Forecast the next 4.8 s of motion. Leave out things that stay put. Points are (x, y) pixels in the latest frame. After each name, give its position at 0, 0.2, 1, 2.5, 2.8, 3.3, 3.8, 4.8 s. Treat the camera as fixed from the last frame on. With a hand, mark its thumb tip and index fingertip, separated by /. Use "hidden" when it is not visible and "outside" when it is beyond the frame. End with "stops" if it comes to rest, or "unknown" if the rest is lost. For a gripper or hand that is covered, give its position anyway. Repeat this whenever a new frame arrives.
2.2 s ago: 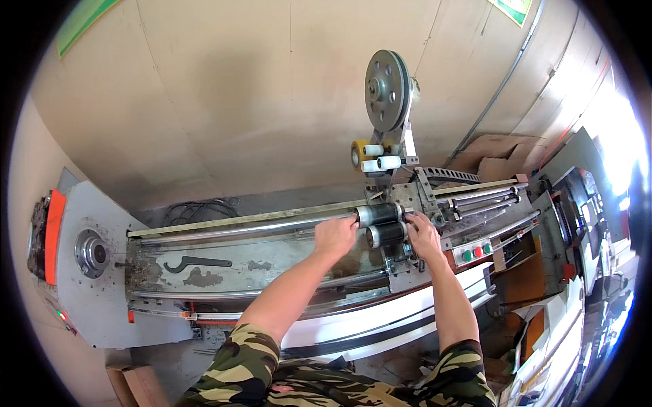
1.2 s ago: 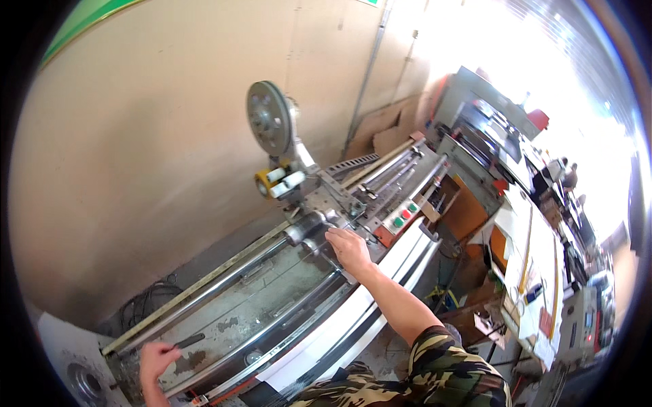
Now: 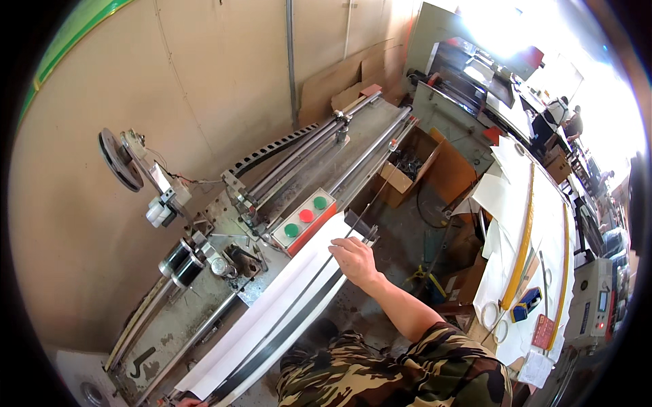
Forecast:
thin dark rod: hidden (295, 323) (305, 292) (260, 278) (280, 278) (296, 257) (259, 199) (249, 197)
left hand: (203, 403)/(202, 403) (227, 394)/(222, 395) (255, 349)/(257, 346) (204, 243)/(205, 242) (207, 273)/(208, 269) (182, 266)/(179, 267) (194, 251)/(192, 250) (193, 262)/(188, 260)
right hand: (338, 255)/(333, 251) (334, 274)/(332, 273) (291, 314)/(288, 314) (241, 307)/(247, 303) (254, 311)/(261, 308) (257, 295)/(265, 291) (224, 242)/(231, 240) (221, 227)/(229, 225)

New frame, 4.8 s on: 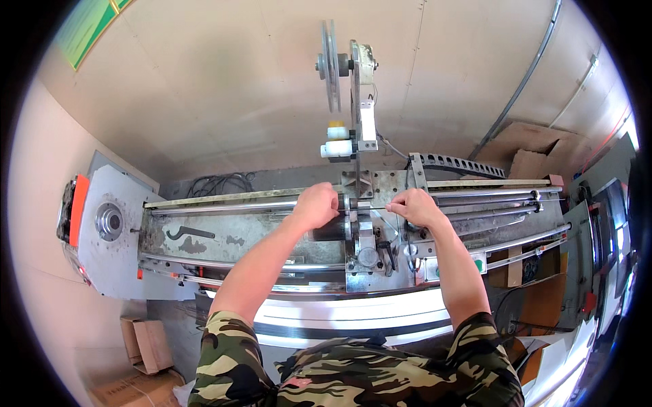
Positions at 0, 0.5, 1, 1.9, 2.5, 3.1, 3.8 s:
thin dark rod: (433, 207) (430, 211) (441, 210) (449, 212) (457, 219) (434, 205) (428, 200)
metal carriage with rollers and tape reel: (364, 224) (363, 223) (366, 222) (367, 220) (369, 225) (370, 218) (380, 208)
left hand: (334, 214)/(331, 209) (339, 242)/(340, 218) (339, 226)/(341, 214) (342, 218)/(342, 212) (345, 221)/(346, 214) (330, 221)/(339, 207) (332, 220)/(346, 194)
right hand: (388, 208)/(393, 210) (384, 217)/(391, 214) (428, 238)/(441, 219) (409, 321)/(427, 312) (384, 334)/(398, 324) (418, 325)/(427, 310) (448, 296)/(452, 275)

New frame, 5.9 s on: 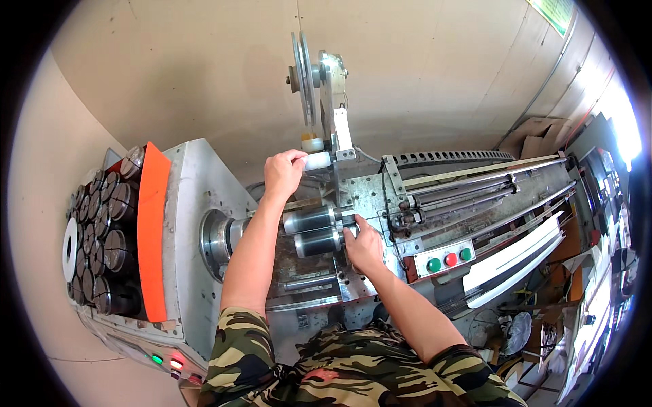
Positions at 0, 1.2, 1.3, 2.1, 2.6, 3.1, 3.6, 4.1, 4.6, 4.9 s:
thin dark rod: (375, 218) (379, 217) (378, 216) (382, 217) (384, 214) (380, 212) (369, 215) (364, 217) (360, 218) (356, 216)
metal carriage with rollers and tape reel: (351, 224) (356, 224) (356, 224) (362, 221) (367, 218) stops
left hand: (305, 159)/(304, 156) (311, 162)/(311, 158) (311, 162)/(312, 158) (319, 161)/(320, 158) (323, 160)/(323, 158) (326, 158)/(326, 157) (302, 227)/(302, 202) (297, 235)/(304, 215) (300, 233)/(305, 216) (307, 230)/(309, 215)
right hand: (346, 230)/(359, 216) (350, 228)/(362, 216) (351, 228)/(362, 216) (357, 225)/(368, 213) (361, 224)/(371, 212) (365, 223)/(375, 212) stops

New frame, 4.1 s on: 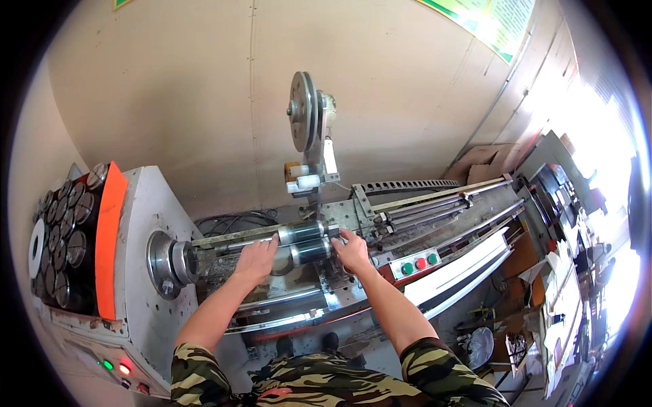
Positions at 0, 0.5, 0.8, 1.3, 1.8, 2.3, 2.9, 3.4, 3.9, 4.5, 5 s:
thin dark rod: (334, 236) (330, 239) (325, 237) (319, 239) (311, 242) (297, 244) (292, 244) (288, 244) (282, 244) (276, 245) (276, 246)
left hand: (267, 256)/(274, 236) (270, 255)/(275, 237) (277, 251)/(278, 237) (281, 245)/(282, 239) (286, 245)/(287, 239) (282, 245)/(282, 239) (270, 245)/(268, 242) (277, 243)/(275, 241) stops

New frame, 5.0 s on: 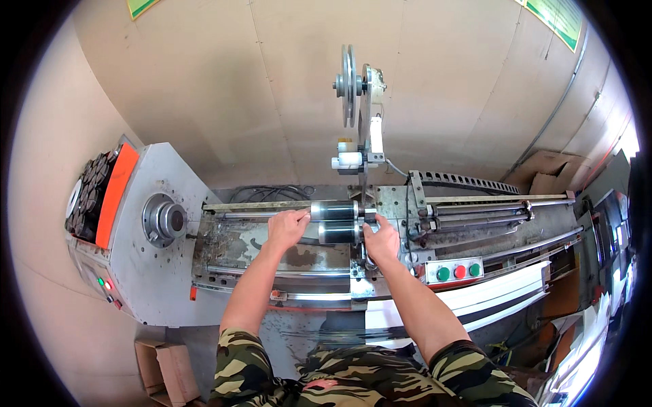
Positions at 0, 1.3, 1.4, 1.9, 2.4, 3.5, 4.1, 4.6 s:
thin dark rod: (304, 221) (297, 221) (297, 221) (296, 221) (295, 221) (290, 221) stops
left hand: (308, 217)/(308, 213) (315, 216)/(314, 214) (315, 216)/(315, 214) (317, 217)/(317, 214) (319, 217)/(319, 212) stops

